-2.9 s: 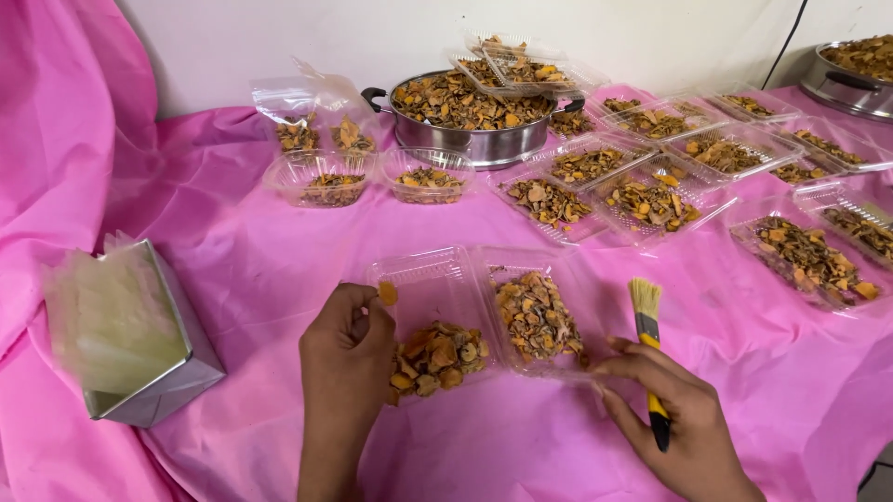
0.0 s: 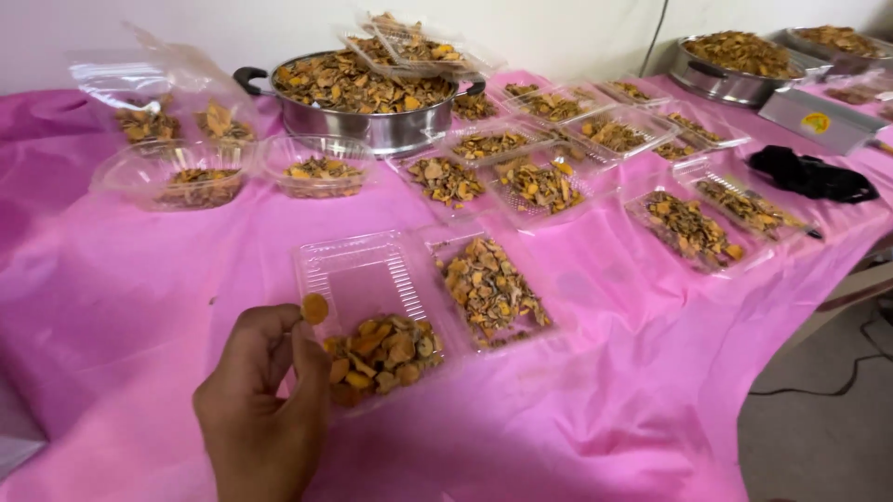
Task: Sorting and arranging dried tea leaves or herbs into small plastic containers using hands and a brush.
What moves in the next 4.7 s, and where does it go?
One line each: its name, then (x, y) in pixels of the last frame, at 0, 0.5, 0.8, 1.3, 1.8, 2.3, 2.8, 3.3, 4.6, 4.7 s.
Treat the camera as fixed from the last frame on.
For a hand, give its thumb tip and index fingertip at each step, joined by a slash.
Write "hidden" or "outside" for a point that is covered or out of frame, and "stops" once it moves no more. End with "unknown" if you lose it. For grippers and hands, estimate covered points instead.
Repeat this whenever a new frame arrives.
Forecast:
yellow-handled paintbrush: hidden hidden hidden (490, 320) (451, 311) (410, 370) (441, 418) (437, 405) (464, 413) (488, 374)
small round dried orange slice: (314, 308) (307, 314) (311, 313) (314, 300) (313, 288) (313, 309) (312, 328) (327, 329) (341, 333) (344, 335)
left hand: (305, 338)/(309, 324) (297, 340)/(305, 342) (301, 340)/(307, 342) (298, 320)/(313, 328) (298, 306)/(302, 326) (303, 332)/(305, 361) (299, 339)/(306, 359) (317, 345)/(317, 361) (328, 354)/(327, 371) (330, 354)/(329, 373)

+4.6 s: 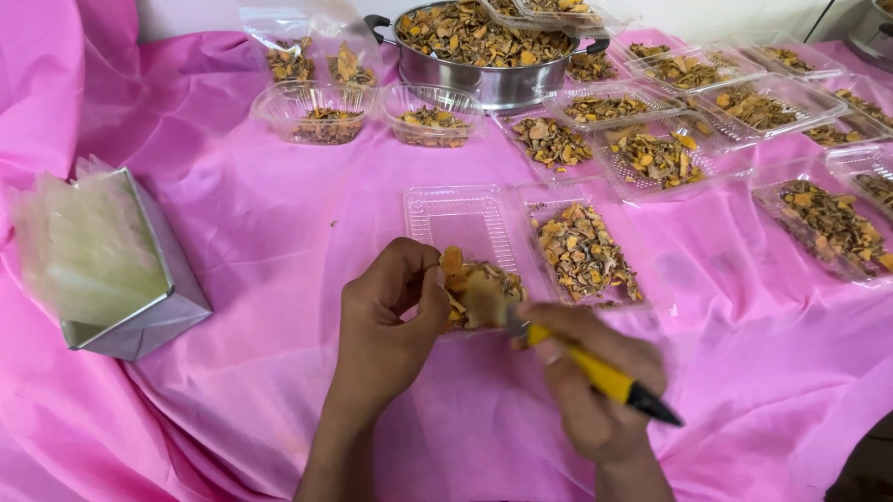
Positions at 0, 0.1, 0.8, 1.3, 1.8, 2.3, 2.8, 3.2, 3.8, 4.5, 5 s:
yellow-handled paintbrush: (561, 349) (591, 317) (548, 281) (533, 229) (623, 177) (544, 219) (531, 228) (588, 243) (594, 310) (590, 188) (486, 177)
small round dried orange slice: (452, 261) (455, 263) (479, 273) (461, 242) (538, 186) (471, 235) (464, 236) (461, 241) (469, 237) (450, 223) (454, 192)
left hand: (438, 278)/(437, 291) (440, 277)/(438, 293) (457, 271)/(465, 287) (441, 237)/(453, 251) (528, 193)/(543, 213) (454, 240)/(469, 247) (457, 248)/(469, 254) (450, 250)/(443, 271) (462, 253)/(458, 275) (445, 233)/(444, 256) (418, 244)/(419, 222)
right hand: (547, 346)/(530, 306) (572, 321)/(551, 290) (509, 283)/(500, 271) (520, 278)/(490, 241) (571, 208)/(572, 208) (508, 241)/(497, 235) (499, 248)/(486, 236) (563, 258)/(547, 212) (580, 308)/(551, 284) (562, 196)/(533, 187) (476, 190)/(463, 187)

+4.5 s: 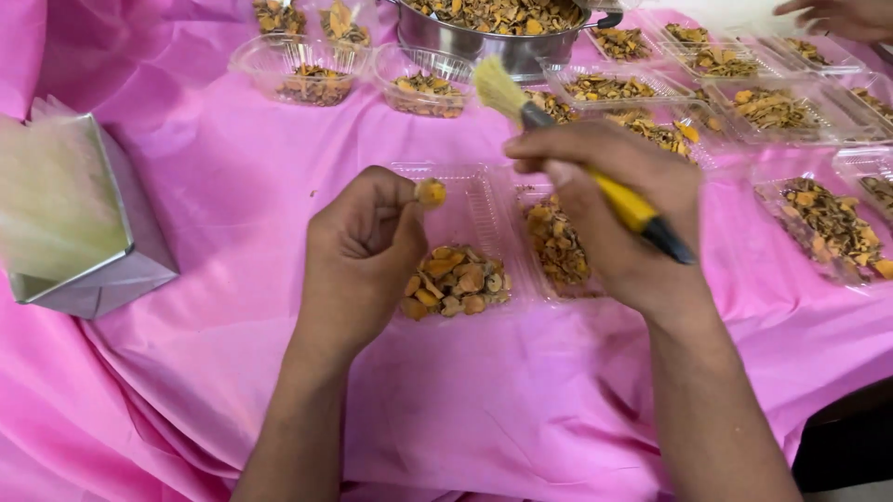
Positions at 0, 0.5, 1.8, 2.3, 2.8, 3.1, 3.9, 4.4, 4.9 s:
yellow-handled paintbrush: (579, 160) (473, 145) (520, 223) (490, 228) (498, 217) (512, 204) (531, 187) (546, 244) (519, 264)
small round dried orange slice: (430, 192) (442, 164) (432, 185) stops
elongated dried orange slice: hidden hidden hidden hidden hidden (450, 220) (432, 213) (425, 198) (406, 197)
left hand: (421, 202)/(417, 227) (396, 214)/(400, 191) (419, 236)/(431, 242) (423, 271)/(425, 278) (427, 239)/(441, 245) (431, 240)/(435, 254) (418, 223)/(399, 246) (405, 210)/(389, 236) (397, 215)/(391, 230)
right hand: (548, 168)/(517, 156) (461, 159)/(447, 154) (477, 273)/(482, 265) (453, 279)/(460, 276) (460, 251)/(457, 252) (453, 231)/(461, 237) (518, 189)/(497, 142) (533, 230)/(495, 221) (501, 253)/(469, 236)

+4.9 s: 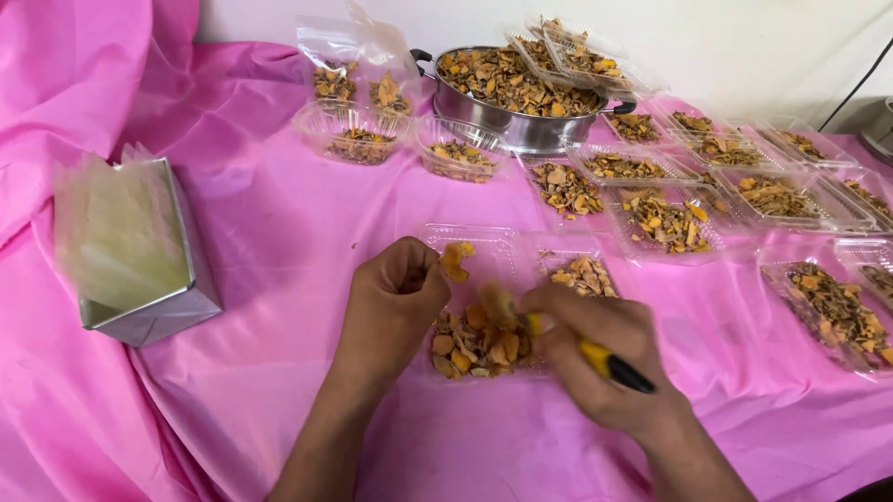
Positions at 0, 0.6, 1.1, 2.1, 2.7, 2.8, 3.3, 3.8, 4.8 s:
yellow-handled paintbrush: (561, 336) (561, 327) (515, 335) (561, 334) (541, 278) (550, 276) (534, 291) (596, 334) (577, 333)
elongated dried orange slice: (452, 264) (451, 261) (442, 251) (461, 261) (493, 283) (499, 284) (486, 277) (478, 271) (464, 258)
left hand: (440, 278)/(437, 292) (435, 278)/(430, 294) (436, 272)/(428, 290) (446, 282)/(436, 297) (482, 300)/(475, 312) (483, 293)/(479, 305) (480, 297)/(470, 310) (474, 286)/(463, 313) (459, 281)/(442, 306)
right hand: (545, 324)/(515, 306) (544, 311)/(517, 298) (514, 333)/(490, 310) (545, 319)/(521, 304) (504, 290)/(491, 268) (510, 287)/(505, 278) (500, 310)/(494, 297) (584, 323)/(557, 302) (589, 326)/(561, 309)

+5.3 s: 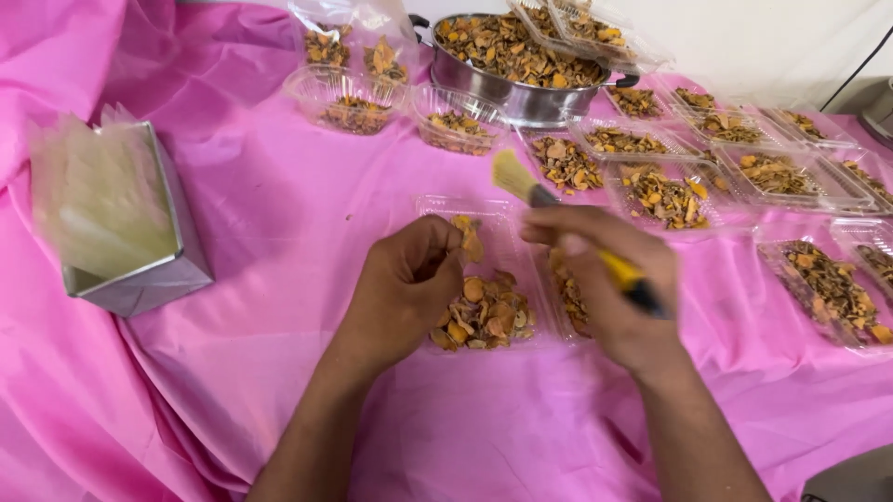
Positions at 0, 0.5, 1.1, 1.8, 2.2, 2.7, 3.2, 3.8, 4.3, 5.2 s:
yellow-handled paintbrush: (575, 234) (492, 172) (522, 234) (540, 224) (582, 229) (567, 241) (546, 322) (543, 315) (526, 305) (543, 311)
elongated dried orange slice: (472, 243) (462, 208) (451, 228) (451, 228) (451, 228) (451, 228) (451, 228) hidden hidden hidden
broad oval dried orange slice: hidden hidden hidden (483, 268) (504, 249) (491, 271) (459, 243) (451, 238) stops
left hand: (455, 257)/(445, 277) (438, 251)/(444, 244) (444, 261)/(445, 264) (464, 258)/(466, 271) (470, 262)/(479, 271) (466, 276)/(467, 288) (446, 252)/(447, 271) (438, 254)/(442, 269) (438, 254)/(433, 266) (439, 251)/(433, 266)
right hand: (566, 242)/(537, 224) (482, 196)/(474, 189) (490, 291)/(498, 288) (498, 258)/(485, 257) (520, 242)/(520, 242) (507, 252)/(501, 248) (546, 307)/(516, 297) (526, 303)/(521, 311) (534, 302)/(517, 287) (557, 313)/(533, 291)

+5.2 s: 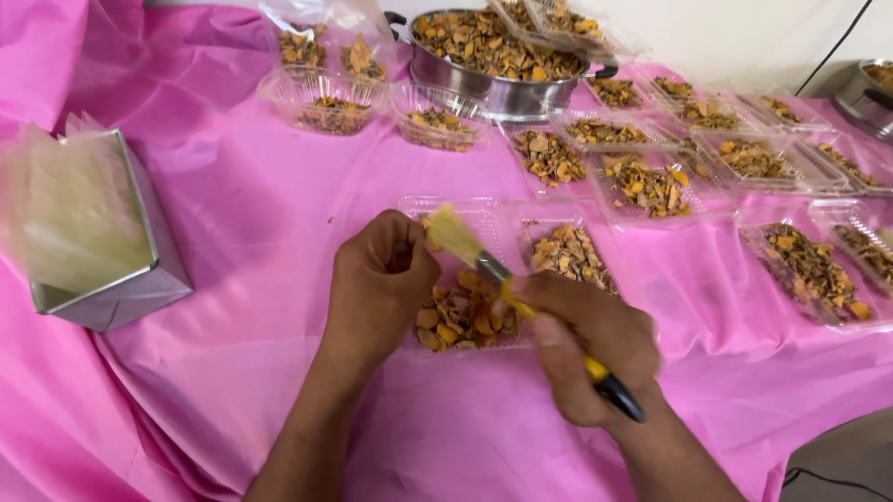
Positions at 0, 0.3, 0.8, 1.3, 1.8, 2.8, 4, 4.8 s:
yellow-handled paintbrush: (530, 310) (529, 309) (555, 251) (527, 256) (527, 261) (577, 255) (495, 217) (505, 263)
broad oval dried orange slice: (431, 237) (433, 238) (437, 241) (488, 264) (480, 276) (446, 241) (446, 241) (426, 225)
left hand: (425, 253)/(418, 268) (422, 253)/(419, 267) (425, 256)/(421, 267) (465, 265)/(468, 285) (466, 275)/(458, 296) (430, 245)/(428, 267) (435, 240)/(436, 259) (418, 268)/(421, 274)
right hand: (543, 311)/(520, 290) (546, 315)/(519, 293) (547, 252)/(527, 234) (502, 280)/(499, 276) (516, 273)/(497, 253) (573, 261)/(550, 223) (467, 242)/(458, 239) (476, 316)/(476, 314)

